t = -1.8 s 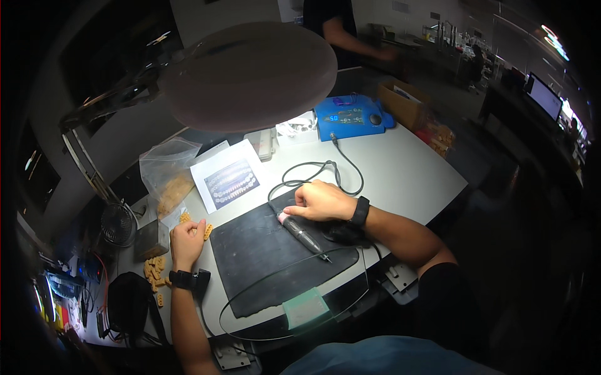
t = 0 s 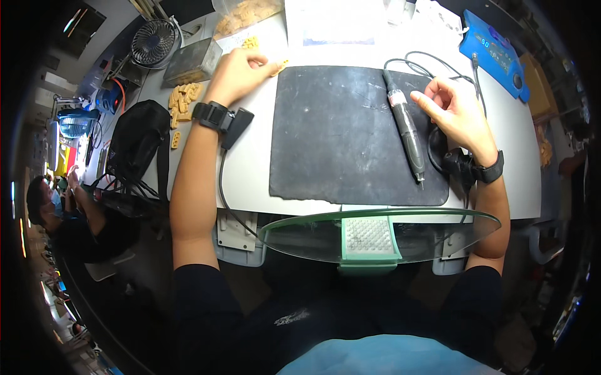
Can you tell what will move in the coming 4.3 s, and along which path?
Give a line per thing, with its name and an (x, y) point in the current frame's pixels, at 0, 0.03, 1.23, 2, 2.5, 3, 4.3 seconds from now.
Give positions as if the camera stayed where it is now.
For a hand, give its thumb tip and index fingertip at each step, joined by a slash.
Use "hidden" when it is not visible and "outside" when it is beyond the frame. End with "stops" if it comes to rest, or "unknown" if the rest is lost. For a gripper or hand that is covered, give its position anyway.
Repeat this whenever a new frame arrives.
small yellow dental model: (282, 66) (283, 64) (277, 49) (262, 52) (273, 64) (268, 67) (268, 67)
left hand: (271, 64)/(258, 64) (276, 67)/(263, 65) (276, 53)/(271, 39) (272, 54)/(262, 46) (274, 63)/(267, 60) (201, 72)/(194, 73) (210, 92)/(208, 82)

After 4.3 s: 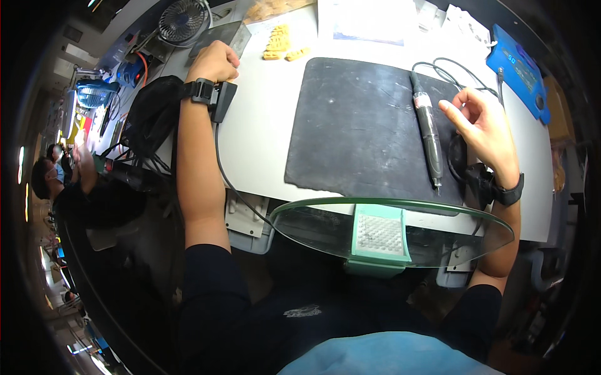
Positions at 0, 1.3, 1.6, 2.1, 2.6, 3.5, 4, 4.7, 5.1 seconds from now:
small yellow dental model: hidden (423, 82) (422, 84) (421, 83) (399, 80) (379, 99) (375, 98) (411, 80) (416, 82)
left hand: (233, 75)/(232, 65) (403, 89)/(407, 65) (403, 93)/(409, 69) (402, 89)/(406, 68) (389, 85)/(385, 74) (375, 98)/(371, 80) (370, 105)/(367, 90) (398, 91)/(402, 73) (400, 88)/(401, 68)
right hand: (443, 108)/(457, 115) (432, 102)/(433, 79) (431, 106)/(433, 80) (430, 108)/(432, 80) (449, 83)/(443, 71) (443, 80)/(438, 91) (434, 87)/(432, 98) (425, 104)/(422, 79) (431, 104)/(426, 84)

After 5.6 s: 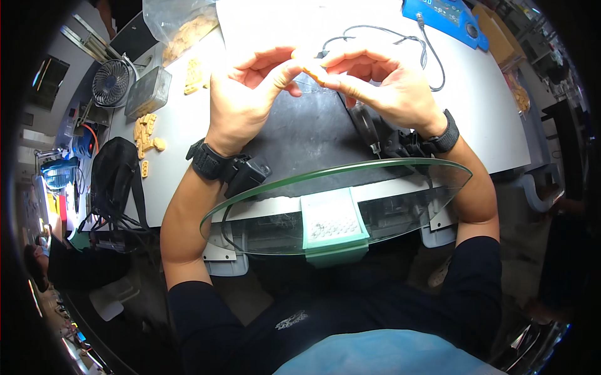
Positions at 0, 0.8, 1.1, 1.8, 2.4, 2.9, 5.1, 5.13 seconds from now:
small yellow dental model: (311, 69) (318, 63) (320, 65) (319, 65) (319, 66) (314, 88) (297, 63) (299, 63)
left hand: (296, 70)/(296, 48) (300, 80)/(296, 57) (301, 82)/(298, 57) (302, 84)/(299, 59) (301, 82)/(298, 56) (299, 76)/(317, 64) (286, 78)/(281, 51) (288, 79)/(283, 53)
right hand: (333, 87)/(323, 67) (340, 83)/(329, 54) (341, 84)/(331, 56) (342, 86)/(331, 57) (341, 87)/(332, 58) (340, 87)/(332, 61) (348, 88)/(344, 52) (347, 90)/(341, 53)

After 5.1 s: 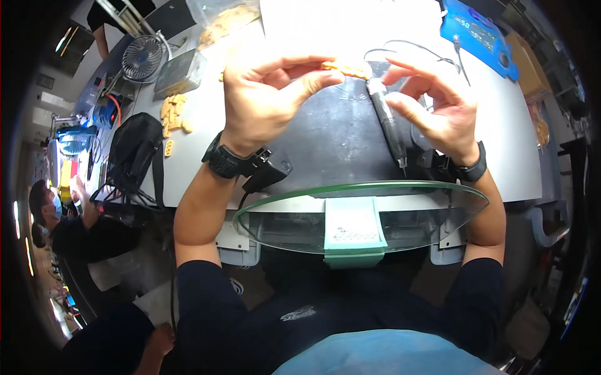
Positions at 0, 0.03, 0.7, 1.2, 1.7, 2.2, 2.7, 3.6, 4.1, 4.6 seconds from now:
small yellow dental model: (346, 69) (348, 70) (370, 89) (369, 87) (369, 88) (369, 88) (369, 87) (357, 78) (340, 106) hidden
left hand: (334, 82)/(332, 55) (335, 84)/(334, 57) (355, 103)/(355, 77) unknown
right hand: (389, 101)/(389, 66) (387, 103)/(388, 67) (380, 111)/(377, 82) (380, 111)/(376, 79) (381, 113)/(378, 80) (382, 111)/(379, 79) (381, 111)/(378, 79) (405, 78)/(397, 55) (397, 62)/(392, 52) unknown

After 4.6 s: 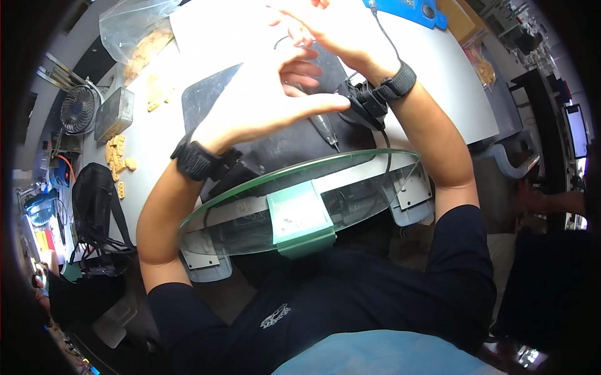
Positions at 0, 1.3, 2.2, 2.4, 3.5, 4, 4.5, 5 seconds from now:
left hand: (332, 105)/(315, 65) (344, 51)/(350, 52) (335, 54)/(338, 52) (347, 62)/(346, 47) outside outside unknown

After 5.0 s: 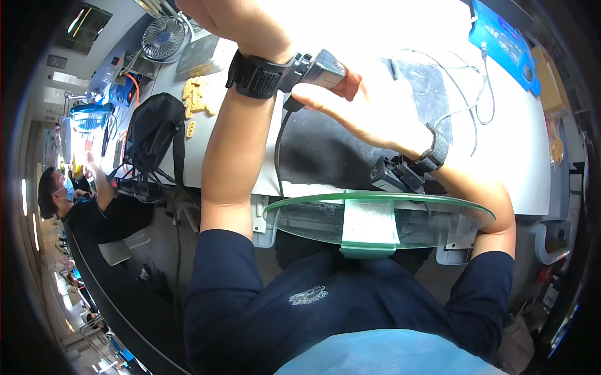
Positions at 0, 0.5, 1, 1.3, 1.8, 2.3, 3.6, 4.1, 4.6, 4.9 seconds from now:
right hand: (300, 96)/(307, 76) (308, 88)/(315, 72) (303, 89)/(307, 89) (312, 87)/(310, 88) (299, 130)/(281, 66) (310, 136)/(292, 57) (357, 72)/(342, 33) (408, 25)/(416, 10) (425, 28)/(433, 8) (445, 43)/(453, 24)

